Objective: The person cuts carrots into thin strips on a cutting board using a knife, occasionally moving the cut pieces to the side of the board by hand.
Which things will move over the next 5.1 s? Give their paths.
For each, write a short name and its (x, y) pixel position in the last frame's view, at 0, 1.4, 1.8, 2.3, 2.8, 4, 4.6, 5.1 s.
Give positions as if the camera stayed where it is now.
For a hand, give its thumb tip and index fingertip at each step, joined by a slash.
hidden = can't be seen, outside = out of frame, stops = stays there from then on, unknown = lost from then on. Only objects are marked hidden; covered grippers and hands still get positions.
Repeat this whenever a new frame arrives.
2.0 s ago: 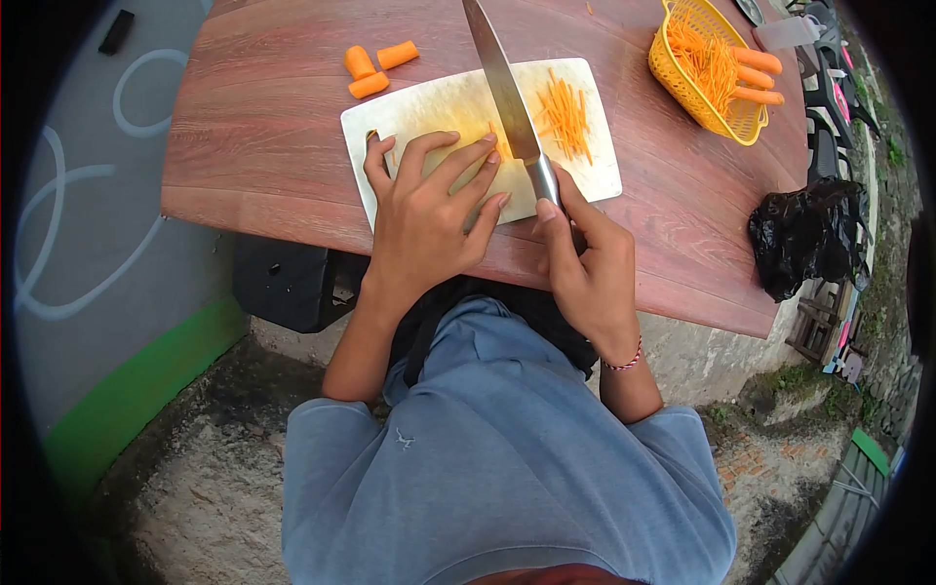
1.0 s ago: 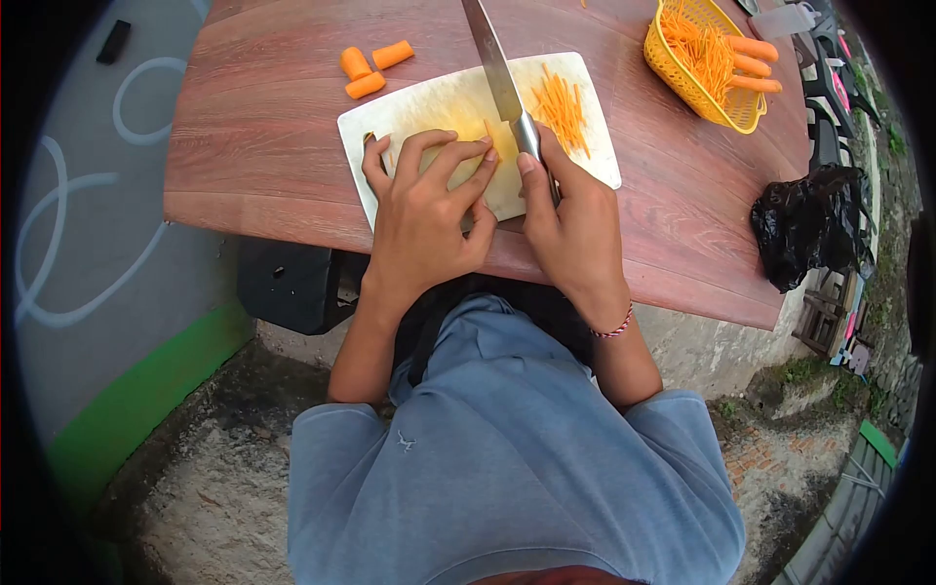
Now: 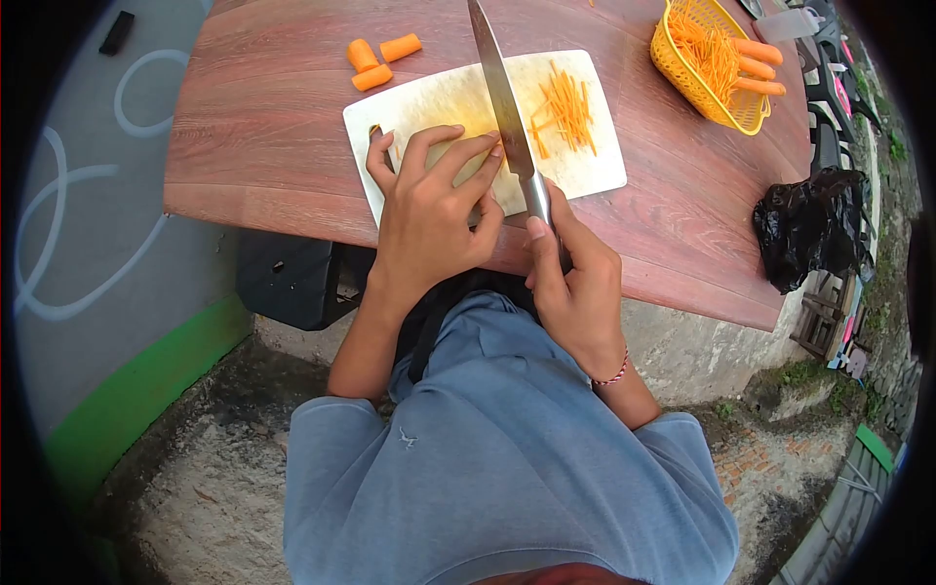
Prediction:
large steel kitchen knife: (516, 149) (534, 139) (532, 151) (529, 146) (533, 154) (516, 159) stops
left hand: (485, 197)/(496, 157) (483, 196)/(507, 160) (484, 199)/(510, 158) (503, 207)/(512, 182) (487, 186)/(490, 166) (496, 195)/(495, 168) (498, 195)/(494, 168) unknown
right hand: (530, 229)/(541, 187) (546, 219)/(555, 179) (550, 228)/(555, 189) (551, 220)/(553, 184) (556, 232)/(559, 192) (547, 236)/(549, 194) stops

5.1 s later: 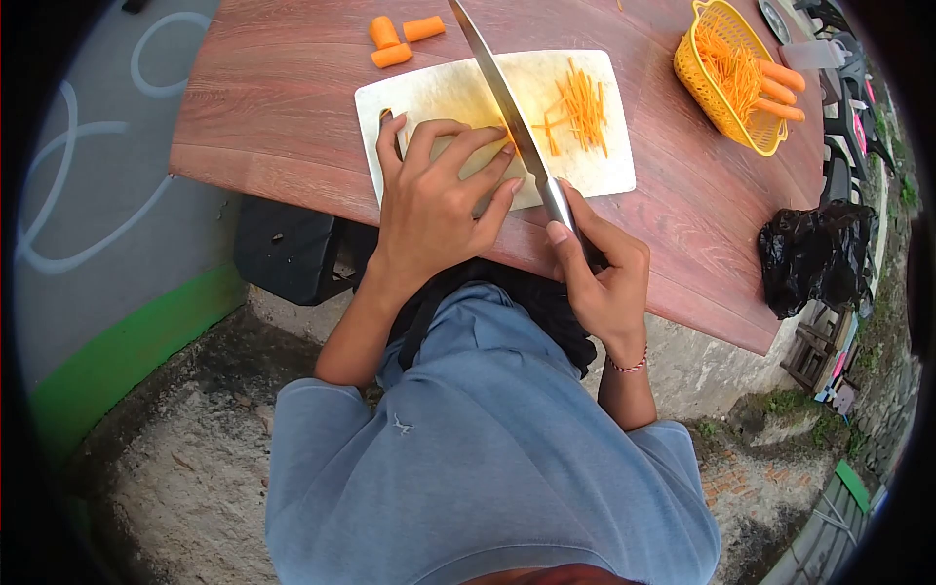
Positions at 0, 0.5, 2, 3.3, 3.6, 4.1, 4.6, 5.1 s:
large steel kitchen knife: (525, 149) (526, 151) (531, 139) (557, 149) (552, 139) (552, 123) (533, 111) (515, 183)
short thick carrot chunk: (390, 54) (390, 54) (390, 54) (390, 54) (390, 54) (390, 54) (390, 54) (310, 99)
thin narrow carrot slice: (510, 139) (509, 138) (509, 132) (570, 133) (594, 130) hidden hidden hidden
right hand: (549, 231)/(556, 189) (548, 230)/(555, 188) (558, 213)/(564, 174) (582, 247)/(598, 196) (581, 249)/(591, 200) (573, 238)/(589, 189) (558, 221)/(564, 176) (578, 265)/(567, 217)

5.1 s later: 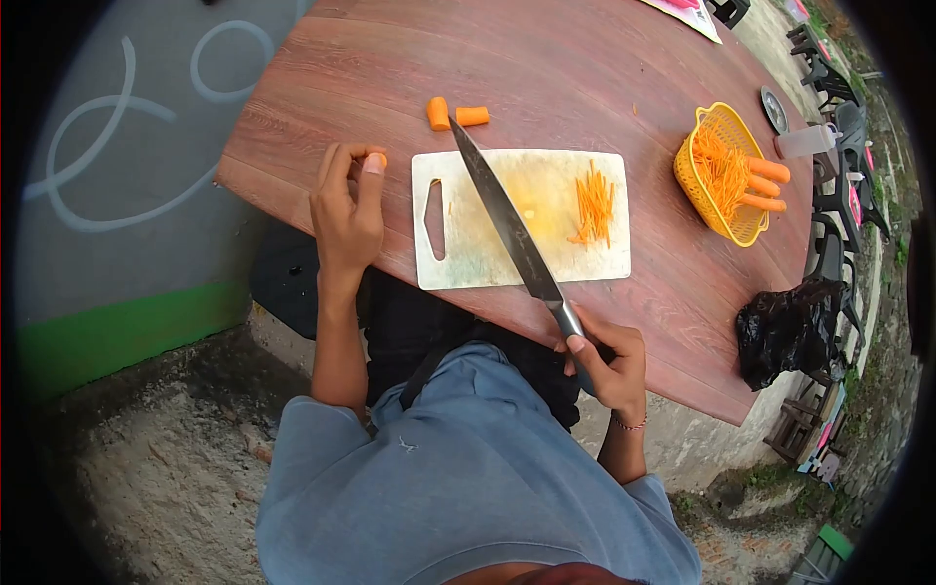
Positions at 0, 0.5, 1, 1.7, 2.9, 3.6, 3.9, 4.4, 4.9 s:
large steel kitchen knife: (529, 263) (605, 249) (562, 238) (545, 248) (533, 252) (533, 219) (556, 218) (540, 237) (520, 248)
short thick carrot chunk: (374, 161) (466, 204) (527, 231) (523, 235) (521, 235) (524, 233) (517, 220) (526, 220) (537, 220)
flat carrot slab: hidden hidden hidden hidden hidden hidden (562, 216) (542, 225) (522, 277)
left hand: (376, 158)/(378, 155) (466, 212)/(470, 187) (528, 239)/(521, 213) (518, 249)/(513, 232) (502, 241)/(510, 232) (520, 248)/(518, 227) (517, 231)/(514, 215) (505, 233)/(496, 198) (513, 296)/(530, 264)
right hand: (573, 335)/(568, 295) (621, 323)/(621, 287) (580, 312)/(586, 278) (571, 332)/(573, 291) (543, 329)/(559, 290) (546, 292)/(554, 257) (570, 304)/(579, 265) (563, 316)/(575, 277) (552, 327)/(558, 290)

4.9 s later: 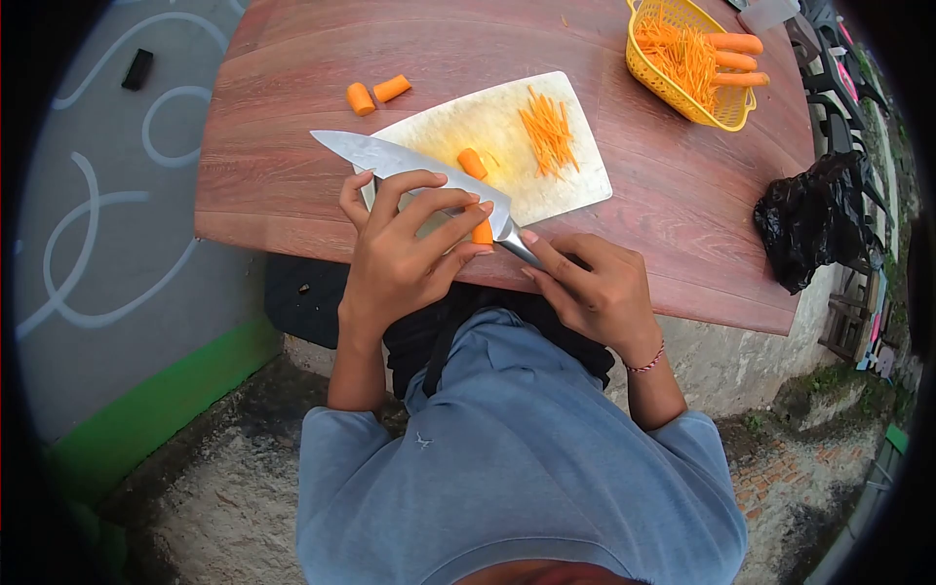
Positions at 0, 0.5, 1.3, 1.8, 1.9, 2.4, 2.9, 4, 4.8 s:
large steel kitchen knife: (468, 200) (530, 166) (550, 155) (527, 164) (522, 166) (520, 170) (511, 144) (495, 138) (509, 166)
short thick carrot chunk: (471, 162) (471, 162) (476, 169) (499, 165) stops
flat carrot slab: (481, 230) (500, 184) hidden hidden hidden hidden hidden hidden hidden
left hand: (480, 252)/(483, 213) (504, 200)/(507, 156) (479, 188)/(476, 151) (496, 184)/(496, 159) (497, 182)/(495, 161) stops
right hand: (532, 273)/(521, 232) (561, 243)/(566, 207) (577, 222)/(576, 191) (555, 238)/(556, 194) (554, 238)/(554, 192) (552, 247)/(548, 196) (538, 210)/(537, 161) (518, 217)/(520, 157) (534, 240)/(532, 186)

